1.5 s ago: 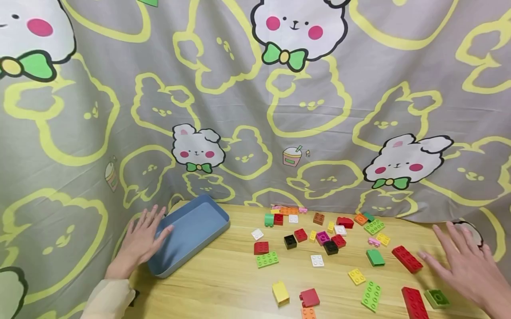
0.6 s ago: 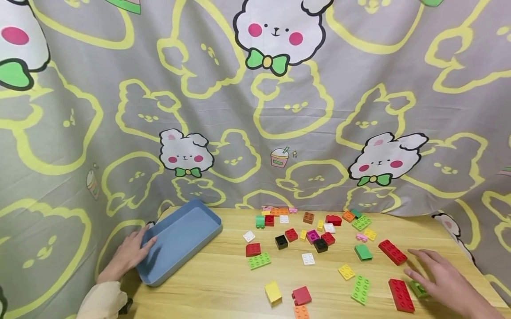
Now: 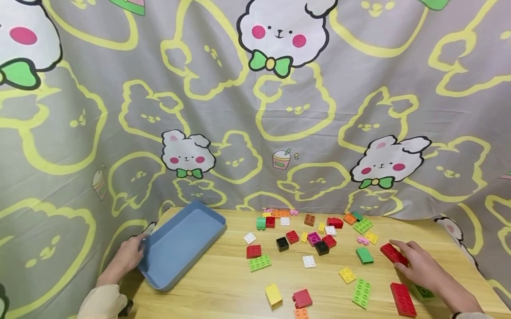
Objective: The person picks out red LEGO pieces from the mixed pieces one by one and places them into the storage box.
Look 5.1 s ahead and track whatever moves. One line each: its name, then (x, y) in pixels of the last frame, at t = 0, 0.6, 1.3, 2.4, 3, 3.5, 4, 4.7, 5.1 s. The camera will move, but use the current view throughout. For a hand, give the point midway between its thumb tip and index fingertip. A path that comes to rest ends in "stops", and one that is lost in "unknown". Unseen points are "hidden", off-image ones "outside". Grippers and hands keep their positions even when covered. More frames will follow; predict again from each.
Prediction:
blue storage tray: (183, 245) (193, 249) (214, 249) (236, 246) stops
long red brick: (394, 254) (393, 257) (378, 253) (331, 244) (289, 241) (258, 244) (231, 253) (221, 268) (220, 269)
left hand: (143, 243) (155, 256) (179, 261) (202, 258) (206, 255) stops
right hand: (395, 256) (392, 257) (377, 255) (327, 247) (284, 244) (252, 247) (226, 257) (219, 275) (218, 274)

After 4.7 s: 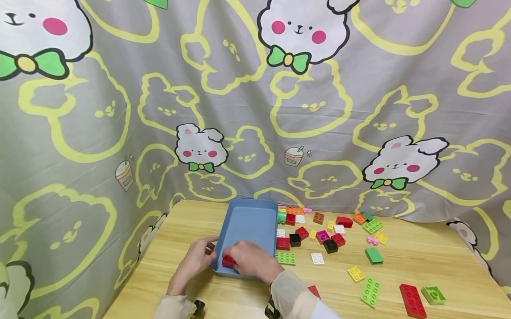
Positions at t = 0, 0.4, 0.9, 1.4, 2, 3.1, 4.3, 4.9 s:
red six-stud brick: (283, 243) (283, 243) (283, 243) (283, 243) (283, 243) (284, 240) (279, 235) (262, 252)
right hand: (229, 267) (228, 266) (231, 266) (257, 245) (279, 240) (280, 246) (274, 241) (259, 256)

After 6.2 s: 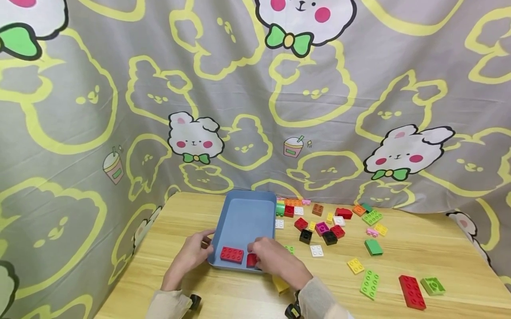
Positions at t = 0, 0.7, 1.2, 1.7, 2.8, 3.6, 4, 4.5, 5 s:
small red brick: (309, 288) (309, 288) (309, 288) (309, 288) (309, 286) (308, 270) (303, 255) (281, 242) (259, 239)
right hand: (251, 263) (283, 256) (304, 270) (309, 289) (308, 292) (305, 273) (299, 258) (277, 246) (257, 245)

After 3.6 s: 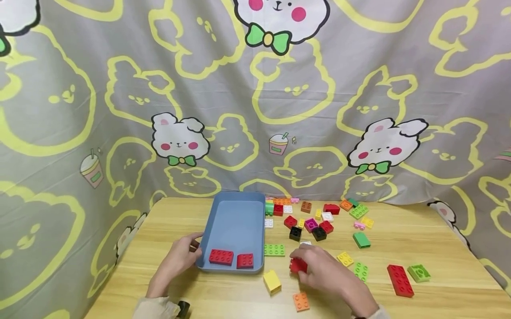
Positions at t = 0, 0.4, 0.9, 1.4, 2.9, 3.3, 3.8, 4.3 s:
small red brick: (298, 265) (292, 251) (270, 239) (248, 238) (248, 245) stops
right hand: (295, 269) (289, 254) (266, 244) (246, 244) (251, 250) (277, 241) (314, 231) (324, 222)

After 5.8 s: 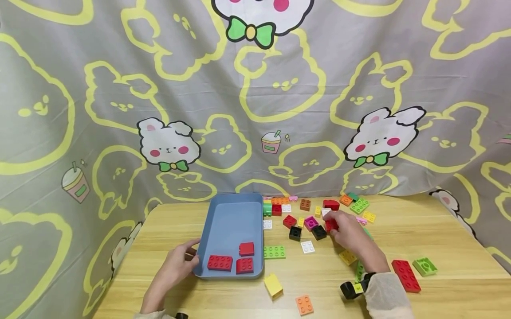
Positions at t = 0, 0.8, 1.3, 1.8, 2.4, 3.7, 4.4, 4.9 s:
small red brick: (331, 225) (325, 218) (309, 223) (295, 230) (263, 237) (225, 241) (222, 246) (224, 246)
right hand: (329, 227) (324, 221) (306, 225) (292, 233) (258, 241) (223, 244) (218, 248) (224, 229)

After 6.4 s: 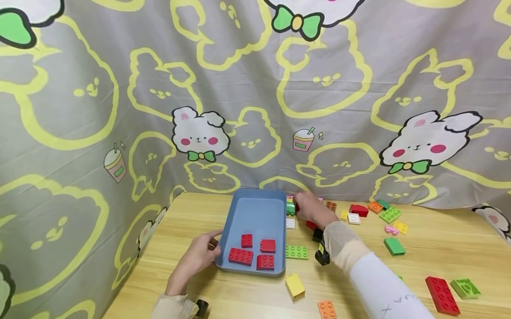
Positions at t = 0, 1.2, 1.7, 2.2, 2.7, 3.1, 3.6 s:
small red brick: (297, 207) (292, 203) (284, 213) (273, 218) (270, 225) (269, 230) (269, 230)
right hand: (297, 212) (290, 208) (282, 216) (273, 224) (270, 231) stops

